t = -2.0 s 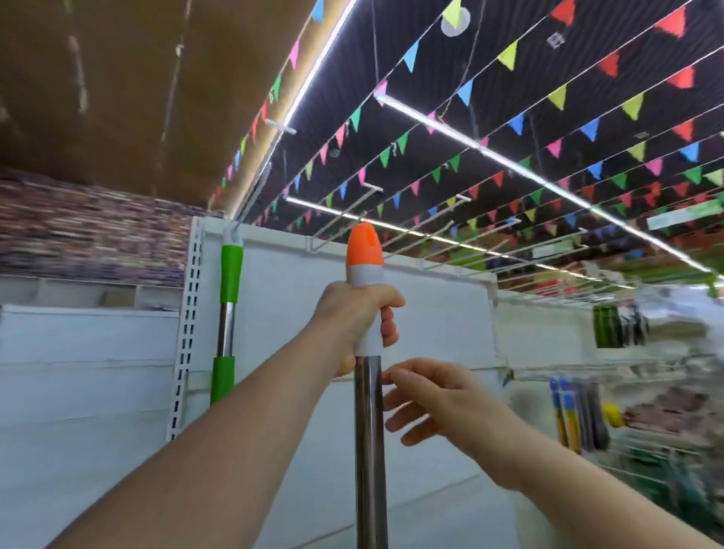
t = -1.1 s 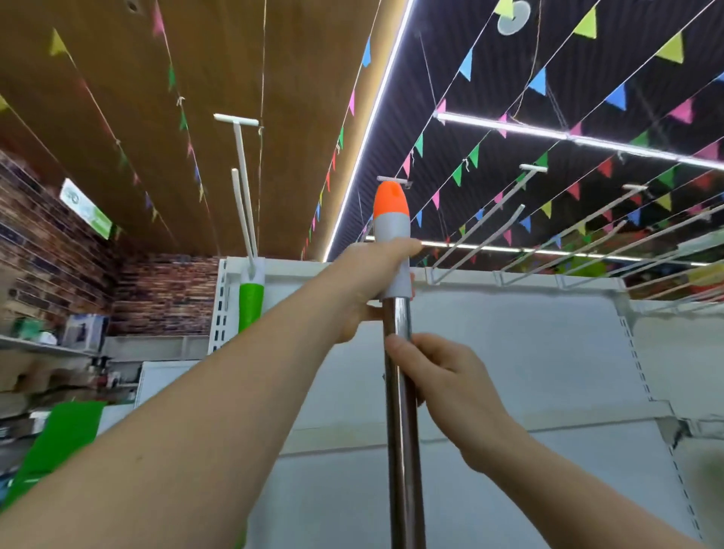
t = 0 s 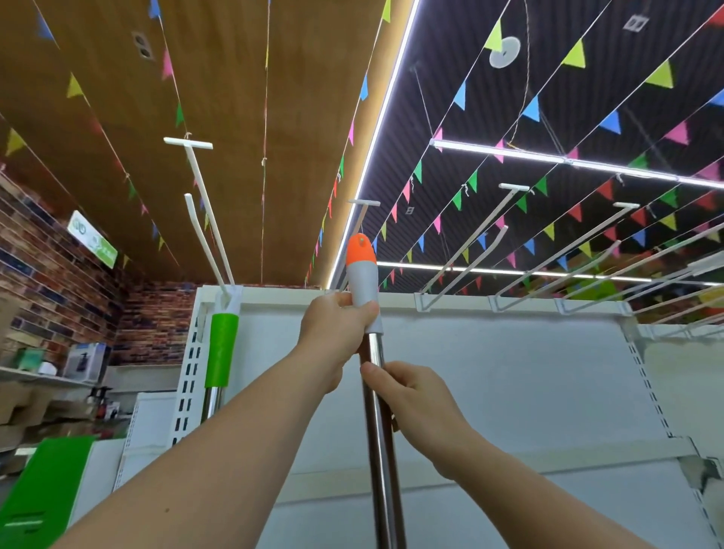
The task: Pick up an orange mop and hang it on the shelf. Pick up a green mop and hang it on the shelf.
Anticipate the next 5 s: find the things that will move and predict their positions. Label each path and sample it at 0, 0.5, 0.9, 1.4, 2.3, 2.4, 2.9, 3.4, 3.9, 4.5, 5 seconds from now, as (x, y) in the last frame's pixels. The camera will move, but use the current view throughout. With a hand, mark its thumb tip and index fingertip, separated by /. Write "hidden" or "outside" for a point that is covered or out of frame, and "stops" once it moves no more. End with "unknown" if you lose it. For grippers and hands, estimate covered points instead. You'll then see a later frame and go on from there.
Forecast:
mop with orange and gray handle: (378, 408) (350, 416) (341, 421) (343, 423) (358, 517) (358, 517) (358, 517) hidden hidden hidden hidden
left hand: (376, 303)/(370, 301) (360, 340)/(349, 327) (352, 351)/(336, 339) (350, 357)/(336, 345) (316, 423)/(307, 403) (278, 449)/(268, 427) unknown
right hand: (363, 361)/(388, 396) (342, 382)/(350, 411) (332, 396)/(347, 414) (333, 399)/(346, 417) (267, 543)/(264, 514) outside/(241, 529) unknown

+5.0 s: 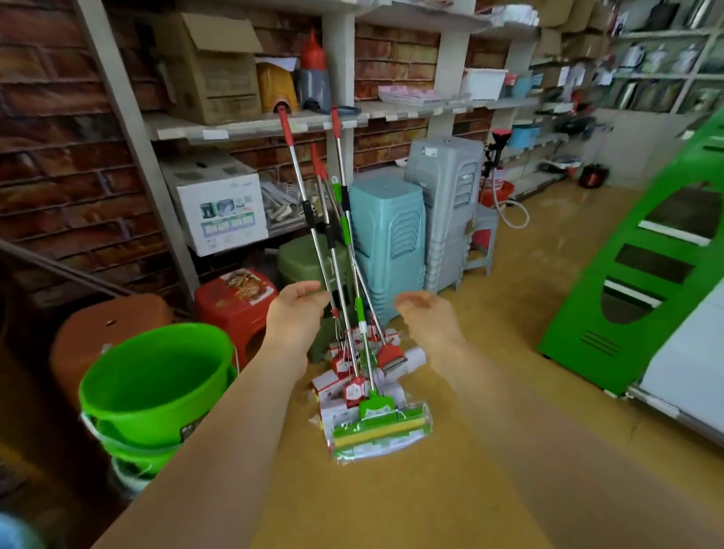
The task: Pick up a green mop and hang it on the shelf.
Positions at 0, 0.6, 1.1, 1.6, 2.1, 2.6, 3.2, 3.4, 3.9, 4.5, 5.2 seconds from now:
green sponge mop with white tip: (359, 308) (359, 308) (359, 308) (359, 308) (353, 262) (353, 257) (358, 236) (356, 225) (358, 222) (411, 208) (507, 140)
left hand: (323, 288)/(319, 278) (346, 195)/(343, 194) (335, 190)/(335, 189) (336, 204)/(336, 202) (334, 205)/(335, 203) (335, 207)/(335, 205) (354, 163)/(347, 160) (360, 152)/(352, 150) (361, 149)/(356, 144) (413, 90)/(408, 79) outside
right hand: (397, 298)/(392, 295) (376, 202)/(372, 205) (351, 208)/(353, 210) (345, 227)/(346, 229) (340, 229)/(346, 230) (339, 223)/(343, 222) (349, 210)/(353, 211) (350, 195)/(352, 199) (350, 162)/(350, 158) (383, 137)/(385, 138) (480, 35)/(483, 39)

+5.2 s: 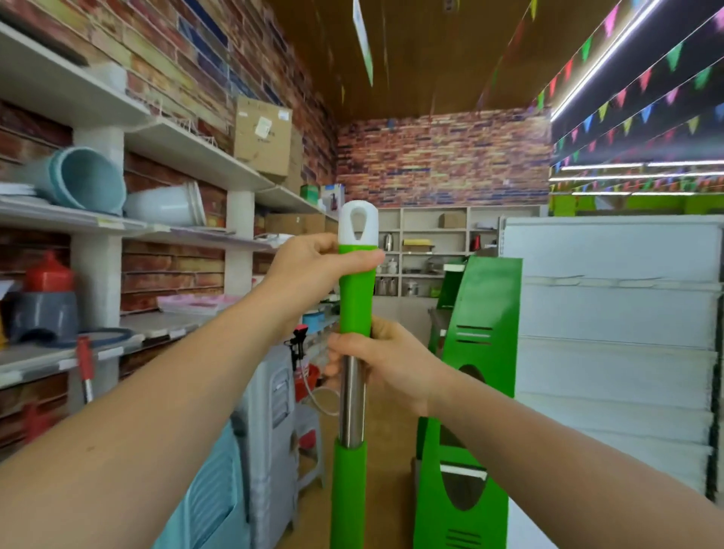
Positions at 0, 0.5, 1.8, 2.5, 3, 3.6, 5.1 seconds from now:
green sponge mop with white tip: (352, 408) (450, 413) hidden hidden hidden hidden hidden
left hand: (384, 253)/(378, 248) (484, 220)/(476, 226) unknown
right hand: (321, 341)/(325, 345) (413, 323)/(424, 328) unknown

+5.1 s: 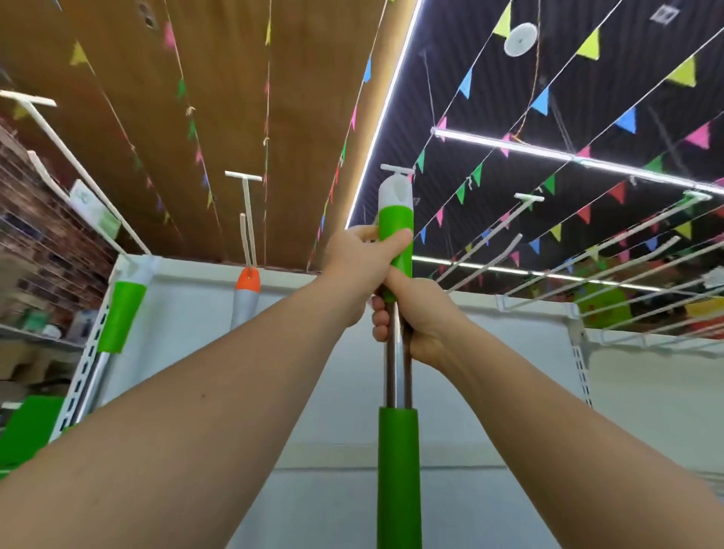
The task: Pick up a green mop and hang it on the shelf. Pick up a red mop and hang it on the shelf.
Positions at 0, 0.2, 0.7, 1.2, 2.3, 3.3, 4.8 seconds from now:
green sponge mop with white tip: (398, 379) (387, 388) (377, 400) (367, 411) (352, 413) (359, 526) hidden
left hand: (409, 231)/(401, 233) (401, 256)/(390, 259) (389, 277)/(380, 280) (377, 300)/(365, 297) (362, 349)/(335, 327) outside unknown
right hand: (363, 269)/(370, 291) (354, 295)/(362, 315) (345, 314)/(355, 332) (348, 375)/(352, 381) (336, 386)/(344, 394) outside unknown

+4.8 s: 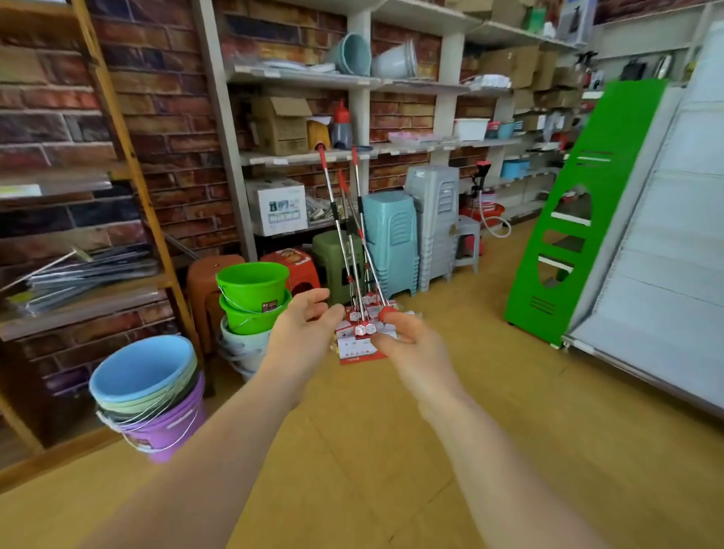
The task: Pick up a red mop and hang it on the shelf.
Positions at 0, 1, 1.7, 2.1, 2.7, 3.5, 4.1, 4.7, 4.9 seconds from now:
mop with red handle and black collar: (352, 255) (352, 255) (352, 255) (352, 255) (352, 255) (354, 232) (359, 222) (366, 210) (367, 210)
left hand: (340, 301)/(331, 286) (350, 196)/(347, 195) (349, 174)/(347, 173) (354, 169)/(352, 169) (346, 171)/(343, 172) (346, 180)/(342, 181) (351, 170)/(347, 170) (363, 155)/(360, 153) (364, 154)/(361, 152)
right hand: (371, 334)/(378, 310) (365, 201)/(368, 199) (357, 181)/(360, 180) (359, 177)/(361, 176) (349, 180)/(352, 180) (345, 187)/(348, 186) (349, 184)/(354, 182) (354, 170)/(355, 170) (355, 170)/(356, 169)

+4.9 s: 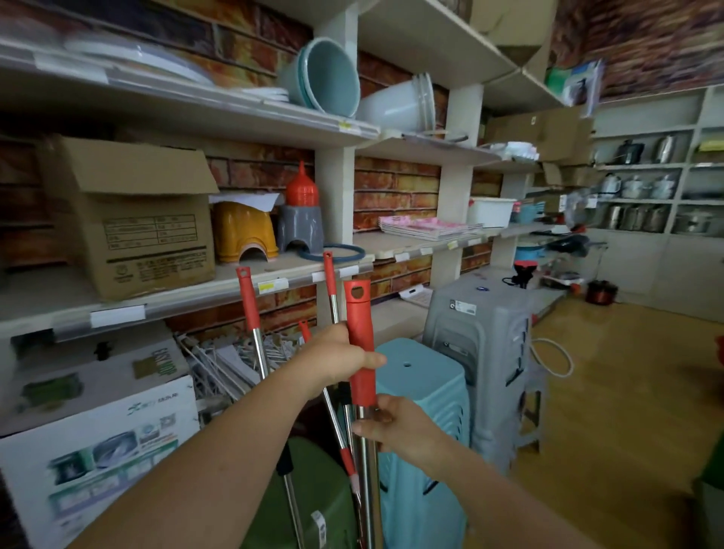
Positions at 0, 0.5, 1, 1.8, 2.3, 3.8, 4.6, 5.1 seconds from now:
mop with red handle and black collar: (364, 430) outside hidden hidden hidden hidden hidden hidden
left hand: (387, 358)/(370, 340) (433, 450)/(399, 399) unknown
right hand: (349, 424)/(351, 415) (360, 539)/(371, 517) outside unknown

